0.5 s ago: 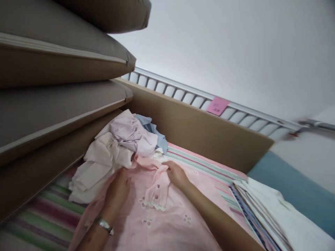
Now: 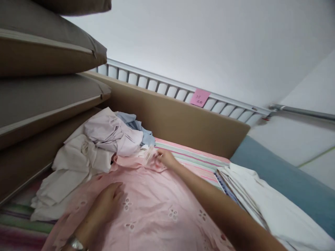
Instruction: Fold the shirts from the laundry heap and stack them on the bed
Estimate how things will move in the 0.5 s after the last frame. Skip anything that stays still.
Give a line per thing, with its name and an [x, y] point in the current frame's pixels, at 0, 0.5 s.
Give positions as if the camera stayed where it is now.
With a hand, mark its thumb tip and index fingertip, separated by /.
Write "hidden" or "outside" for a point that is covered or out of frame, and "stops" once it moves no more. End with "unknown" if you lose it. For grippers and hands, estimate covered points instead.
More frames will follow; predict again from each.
pink embroidered shirt: [147, 213] [162, 215]
right hand: [160, 158]/[155, 157] [196, 133]/[195, 129]

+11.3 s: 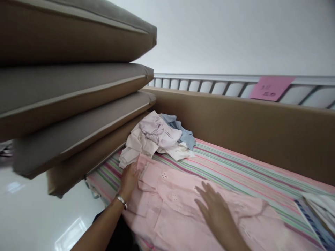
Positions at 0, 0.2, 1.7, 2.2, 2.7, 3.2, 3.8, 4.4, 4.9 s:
pink embroidered shirt: [196, 220] [195, 213] outside outside [230, 246] [206, 218] [200, 223] outside outside
left hand: [139, 169]/[137, 164] [121, 175]/[118, 174] [182, 196]/[182, 186] [177, 234]/[187, 218] [164, 203]/[164, 201] [165, 233]/[167, 232] [161, 245]/[165, 237] [178, 206]/[182, 198] [185, 212]/[189, 201]
right hand: [197, 199]/[196, 187] [166, 215]/[166, 199] [206, 200]/[199, 191] [196, 214]/[197, 196] outside/[178, 232] [168, 163]/[174, 163] [172, 168]/[174, 166] outside outside

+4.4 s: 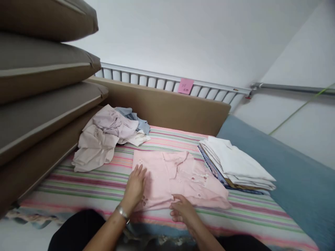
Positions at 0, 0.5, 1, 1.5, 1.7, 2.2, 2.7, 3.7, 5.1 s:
left hand: [144, 176]/[145, 170] [149, 179]/[151, 171] [153, 194]/[157, 182] [168, 186]/[168, 174] [168, 188]/[170, 176] [170, 203]/[183, 197] [137, 195]/[133, 201] [163, 182]/[164, 180] [172, 179]/[175, 169]
right hand: [171, 202]/[173, 196] [168, 201]/[171, 207] [177, 199]/[172, 197] [235, 194]/[234, 194] [223, 187]/[222, 189] [224, 189]/[222, 192] [230, 201]/[225, 196] [201, 160]/[196, 158] [184, 163]/[182, 157]

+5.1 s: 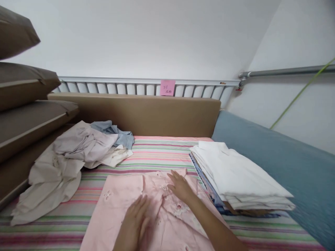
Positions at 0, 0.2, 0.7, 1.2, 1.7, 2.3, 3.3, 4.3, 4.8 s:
pink embroidered shirt: [152, 213] [155, 215] [156, 221] [140, 222] [124, 228] [128, 223] [145, 231] [142, 232] [140, 231]
left hand: [147, 216]/[150, 199] [146, 219]/[146, 201] [154, 211]/[153, 195] [140, 192]/[142, 185] [105, 206]/[111, 204] [94, 230]/[93, 227] [88, 228]/[88, 244] [89, 245]/outside outside
right hand: [170, 184]/[168, 174] [198, 193]/[195, 186] [219, 215]/[218, 220] [170, 202]/[170, 194] [95, 244]/[96, 225] [145, 184]/[146, 187] [191, 236]/[188, 233] [172, 199]/[172, 192] [168, 248]/[168, 222]

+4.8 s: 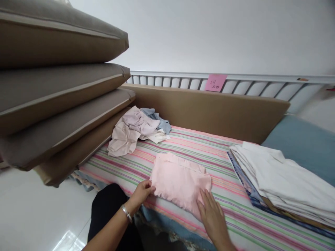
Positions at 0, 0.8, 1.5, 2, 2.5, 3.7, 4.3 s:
pink embroidered shirt: [181, 183] [179, 183] [179, 184] [180, 185] [180, 186] [177, 183] [181, 167]
left hand: [157, 187]/[152, 190] [153, 194]/[144, 192] [150, 186]/[148, 188] [159, 159]/[155, 163] [162, 158]/[158, 161] [162, 171]/[158, 163] unknown
right hand: [199, 202]/[200, 190] [197, 202]/[199, 190] [197, 203]/[199, 191] [213, 176]/[214, 175] [207, 171]/[203, 174] [201, 181]/[200, 175] [196, 176]/[196, 171]

